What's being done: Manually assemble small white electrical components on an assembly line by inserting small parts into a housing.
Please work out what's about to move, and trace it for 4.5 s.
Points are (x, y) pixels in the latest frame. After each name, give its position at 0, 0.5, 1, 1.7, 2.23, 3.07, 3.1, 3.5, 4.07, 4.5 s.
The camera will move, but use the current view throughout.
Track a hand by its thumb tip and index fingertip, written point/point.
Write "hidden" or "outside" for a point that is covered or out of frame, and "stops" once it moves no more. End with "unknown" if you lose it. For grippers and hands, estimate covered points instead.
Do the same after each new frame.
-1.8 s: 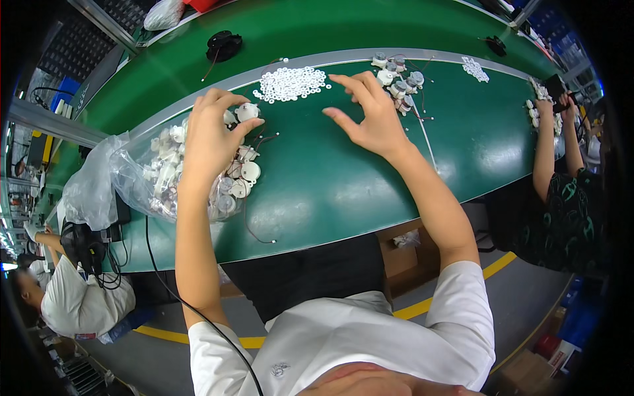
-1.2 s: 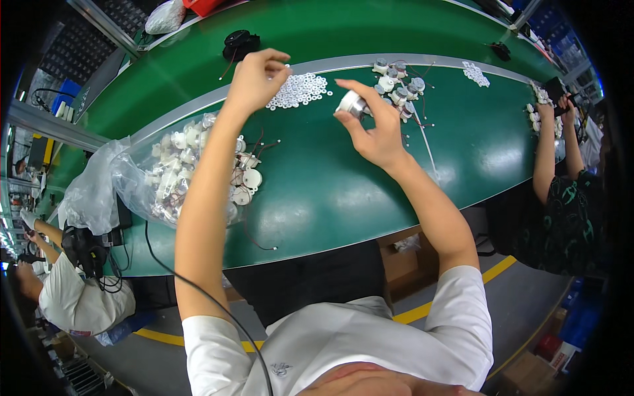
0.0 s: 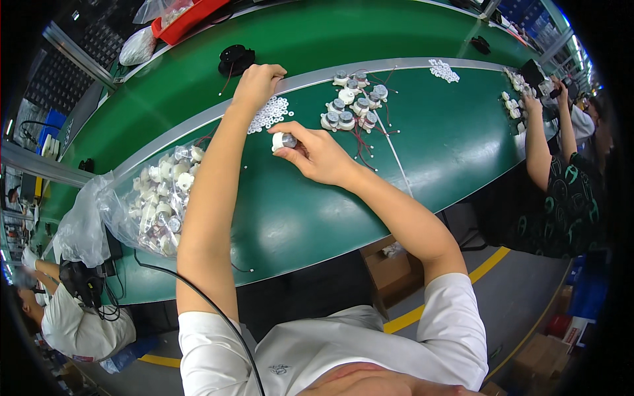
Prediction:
small white and grey motor with wires: (283, 142) (281, 143) (281, 142) (312, 131) (306, 131) (309, 139) (310, 139) (308, 140) (312, 139) (309, 135)
small white plastic ring: hidden (278, 75) (281, 99) (286, 143) (294, 145) (299, 146) (299, 146) hidden hidden hidden
left hand: (278, 77)/(284, 68) (269, 70)/(276, 58) (288, 69)/(291, 59) (283, 144)/(286, 135) (289, 152)/(285, 123) (299, 156)/(293, 119) (296, 156)/(293, 119) (285, 158)/(304, 130) (288, 156)/(305, 136) (287, 154)/(302, 132)
right hand: (278, 153)/(271, 131) (276, 155)/(269, 133) (277, 152)/(270, 131) (304, 134)/(310, 129) (302, 127)/(310, 126) (302, 131)/(318, 134) (301, 133)/(317, 134) (304, 141)/(315, 132) (309, 144)/(311, 135) (307, 142)/(310, 136)

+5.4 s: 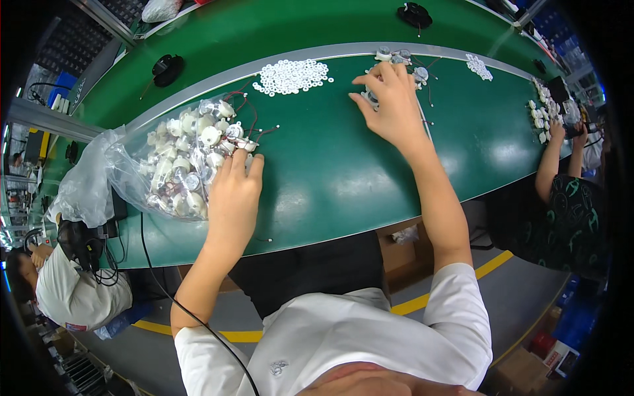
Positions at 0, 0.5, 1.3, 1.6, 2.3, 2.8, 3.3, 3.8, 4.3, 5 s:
small white and grey motor with wires: (245, 160) (320, 116) (360, 78) (346, 91) (342, 88) (333, 106) (324, 108) stops
left hand: (251, 181)/(255, 158) (328, 122)/(317, 109) (325, 118)/(328, 85) (319, 131)/(315, 90) (339, 154)/(342, 149) (326, 124)/(314, 88) (318, 130)/(319, 95) (319, 130)/(324, 101) (305, 133)/(322, 107) (312, 129)/(325, 108)
right hand: (356, 97)/(359, 86) (313, 140)/(309, 100) (374, 67)/(358, 72) (360, 81)/(349, 89) (354, 84)/(341, 92) (335, 103)/(341, 101) (333, 107)/(331, 100) (331, 108)/(321, 101) (327, 117)/(320, 105) (328, 115)/(318, 102)

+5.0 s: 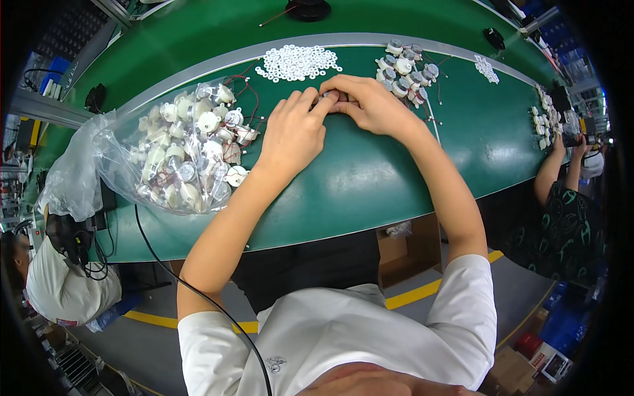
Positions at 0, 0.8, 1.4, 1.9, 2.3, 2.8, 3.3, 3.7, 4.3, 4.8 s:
small white and grey motor with wires: (329, 98) (327, 100) (365, 94) (372, 90) stops
small white and grey motor with wires: (246, 136) (246, 136) (257, 132) (266, 129) (331, 89) (376, 62) (351, 74) (335, 93) (334, 97) (329, 98)
left hand: (316, 119)/(331, 97) (314, 127)/(331, 99) (246, 149)/(255, 119) (263, 143)/(266, 121) (332, 94)/(309, 70) (313, 96)/(317, 67) (319, 106)/(318, 78) (320, 107)/(312, 78) (324, 117)/(316, 66) (313, 117)/(325, 84)
right hand: (334, 106)/(324, 92) (332, 109)/(328, 95) (361, 103)/(370, 88) (335, 114)/(344, 83) (326, 117)/(333, 81) (393, 55)/(380, 69) (366, 67)/(354, 82) (335, 90)/(342, 88) (331, 92)/(340, 95) (331, 97)/(334, 89)

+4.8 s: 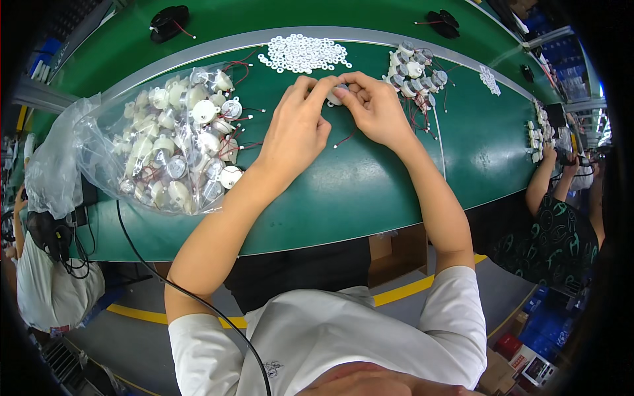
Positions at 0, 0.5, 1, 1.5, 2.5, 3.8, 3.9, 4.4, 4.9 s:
small white and grey motor with wires: (337, 95) (335, 92) (334, 94) (416, 70) hidden hidden hidden hidden hidden
small white and grey motor with wires: (231, 177) (231, 177) (231, 177) (227, 153) (378, 81) (342, 101) stops
left hand: (317, 114)/(335, 80) (311, 118)/(335, 90) (305, 128)/(327, 99) (227, 197)/(246, 160) (356, 67)/(341, 58) (320, 114)/(322, 73) (324, 116)/(326, 74) (338, 119)/(338, 81) (328, 116)/(332, 72)
right hand: (337, 94)/(341, 86) (336, 101)/(334, 85) (333, 106)/(334, 90) (415, 67)/(422, 64) (369, 85)/(369, 62) (345, 100)/(344, 92) (343, 103)/(343, 94) (344, 94)/(337, 96) (340, 94)/(345, 96)

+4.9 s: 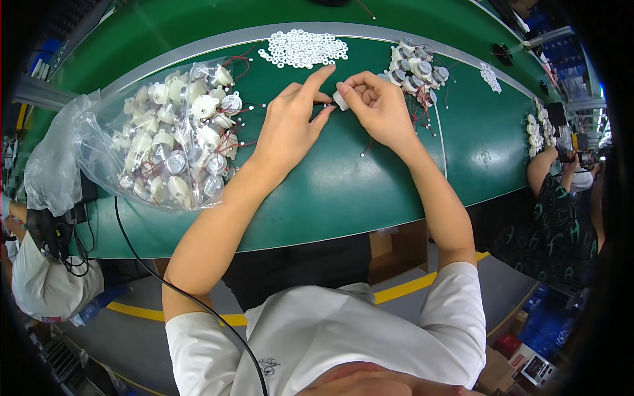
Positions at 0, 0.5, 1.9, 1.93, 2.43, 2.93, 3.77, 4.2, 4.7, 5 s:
small white and grey motor with wires: (342, 98) (338, 101) (337, 99) (339, 99) (422, 61) hidden hidden hidden hidden hidden
small white and grey motor with wires: hidden hidden hidden hidden hidden (241, 107) (367, 80) (356, 94) (346, 105) (345, 91)
left hand: (328, 111)/(332, 67) (313, 116)/(329, 78) (309, 114)/(329, 100) (309, 115)/(330, 99) (225, 118)/(232, 99) (242, 118)/(250, 91) (340, 95)/(342, 60) (326, 85)/(334, 56) (321, 94)/(307, 39) (322, 102)/(306, 37)
right hand: (340, 89)/(345, 91) (333, 96)/(342, 90) (330, 108)/(328, 94) (330, 108)/(330, 94) (412, 60)/(420, 54) (405, 69)/(411, 58) (379, 61)/(352, 70) (355, 86)/(358, 80) (341, 104)/(347, 95) (347, 88)/(350, 84)

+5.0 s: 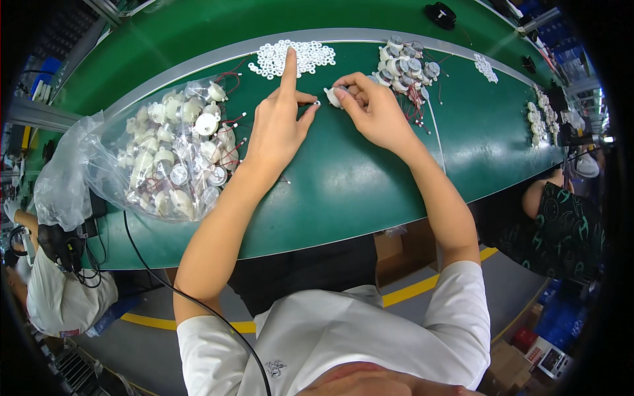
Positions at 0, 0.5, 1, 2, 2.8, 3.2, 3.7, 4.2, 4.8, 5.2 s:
small white and grey motor with wires: (336, 96) (330, 95) (335, 99) (333, 93) (407, 46) (437, 63) (444, 59) hidden hidden hidden
small white and grey motor with wires: hidden hidden hidden hidden hidden hidden hidden (229, 108) (333, 87) (338, 89)
left hand: (314, 109)/(291, 48) (323, 112)/(311, 54) (331, 115)/(318, 57) (311, 116)/(327, 92) (209, 130)/(203, 107) (222, 124)/(216, 112) (211, 130)/(209, 112) (221, 119)/(226, 96) (304, 82)/(284, 57) (270, 96)/(267, 64)
right hand: (338, 93)/(341, 89) (330, 90)/(333, 85) (331, 92)/(343, 93) (329, 100)/(326, 87) (395, 49)/(406, 40) (422, 56)/(429, 52) (434, 40)/(433, 45) (347, 80)/(350, 74) (319, 103)/(324, 70) (341, 86)/(336, 81)

